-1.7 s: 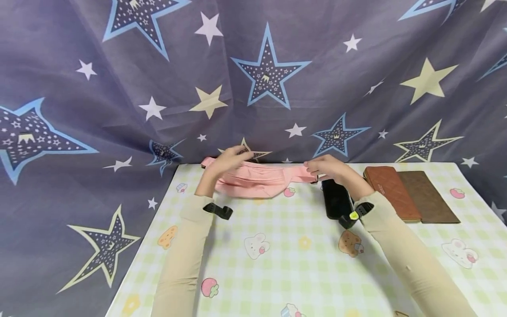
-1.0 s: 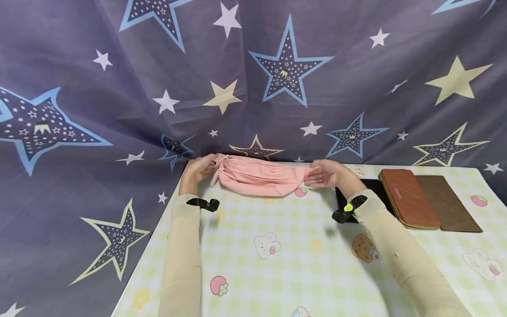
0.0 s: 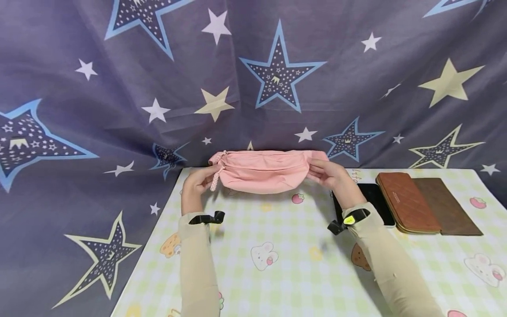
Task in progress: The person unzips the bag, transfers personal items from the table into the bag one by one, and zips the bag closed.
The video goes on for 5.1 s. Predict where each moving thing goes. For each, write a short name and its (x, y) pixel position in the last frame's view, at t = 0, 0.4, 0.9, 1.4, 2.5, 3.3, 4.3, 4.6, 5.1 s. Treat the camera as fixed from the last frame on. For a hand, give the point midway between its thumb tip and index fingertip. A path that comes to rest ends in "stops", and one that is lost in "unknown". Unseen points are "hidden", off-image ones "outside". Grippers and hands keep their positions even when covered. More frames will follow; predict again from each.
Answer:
pink waist bag: (264, 171) (276, 169) (281, 172) (284, 177) (286, 180) (289, 178) (298, 179) stops
left hand: (215, 168) (223, 165) (230, 167) (238, 167) (244, 168) (250, 165) (255, 173) (254, 175) (251, 176)
right hand: (301, 160) (315, 160) (319, 160) (321, 166) (326, 166) (298, 157) (260, 166) (261, 169) (267, 170)

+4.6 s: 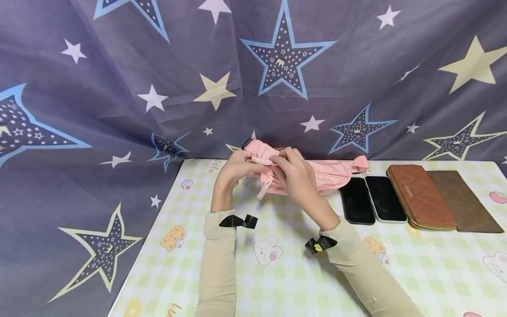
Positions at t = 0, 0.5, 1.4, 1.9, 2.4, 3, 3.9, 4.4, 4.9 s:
pink waist bag: (305, 174) (304, 175) (298, 177) (294, 177) (294, 177) (295, 176) (296, 177) (297, 176) (290, 175)
left hand: (256, 168) (253, 169) (252, 170) (251, 170) (251, 170) (251, 167) (251, 167) (248, 164) (239, 163)
right hand: (264, 161) (270, 162) (288, 161) (286, 162) (287, 162) (293, 159) (293, 160) (306, 159) (324, 158)

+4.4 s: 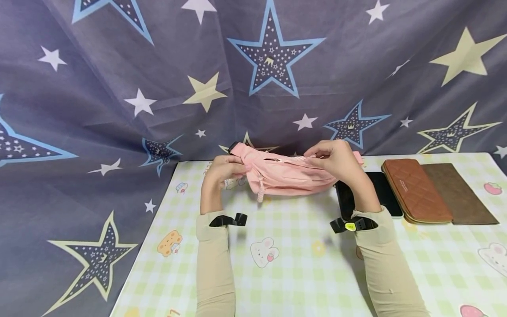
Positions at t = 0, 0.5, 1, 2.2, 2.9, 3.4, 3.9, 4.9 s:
left hand: (241, 165) (232, 165) (231, 166) (232, 164) (233, 162) (232, 162) (230, 162) (227, 164)
right hand: (300, 158) (318, 156) (329, 158) (330, 161) (331, 158) (335, 161) (339, 162) (344, 165)

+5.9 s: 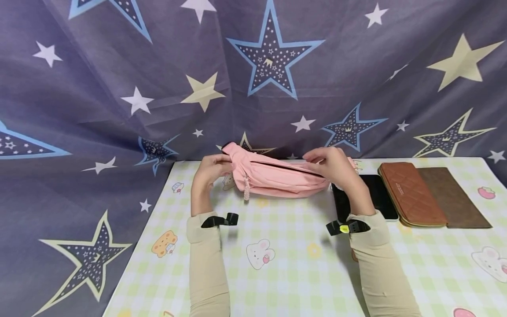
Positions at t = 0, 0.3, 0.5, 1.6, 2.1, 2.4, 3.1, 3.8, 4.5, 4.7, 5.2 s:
pink waist bag: (282, 177) (284, 178) (285, 179) (283, 182) (287, 182) (287, 182) (279, 185) (275, 185) (274, 199) stops
left hand: (228, 163) (230, 164) (231, 165) (246, 175) (259, 181) (263, 178) (255, 167) (255, 153) (262, 168) stops
right hand: (298, 162) (289, 168) (287, 172) (286, 169) (283, 169) (282, 170) (275, 164) (291, 173) (286, 189) (284, 188) (288, 191)

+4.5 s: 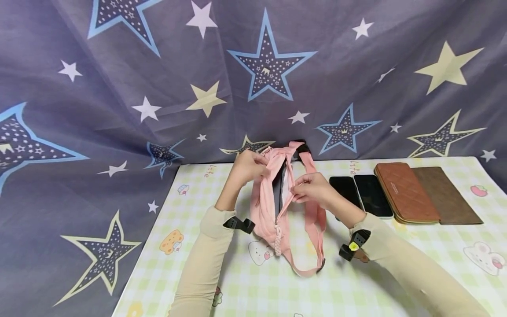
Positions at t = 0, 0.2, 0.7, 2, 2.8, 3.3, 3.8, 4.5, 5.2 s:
right hand: (285, 189) (283, 188) (287, 191) (289, 193) (289, 191) (316, 165) (371, 154) (402, 176) (399, 187)

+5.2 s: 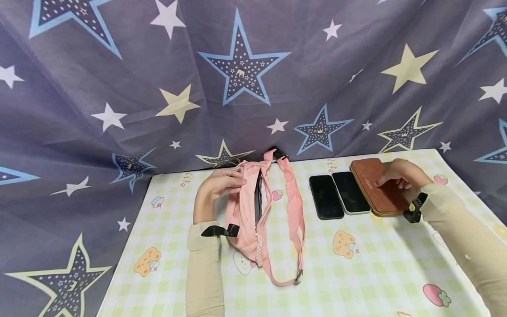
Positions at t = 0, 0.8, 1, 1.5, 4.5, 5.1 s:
tan quilted zip wallet: (380, 187) (380, 185) (380, 184) hidden (322, 157) (305, 179)

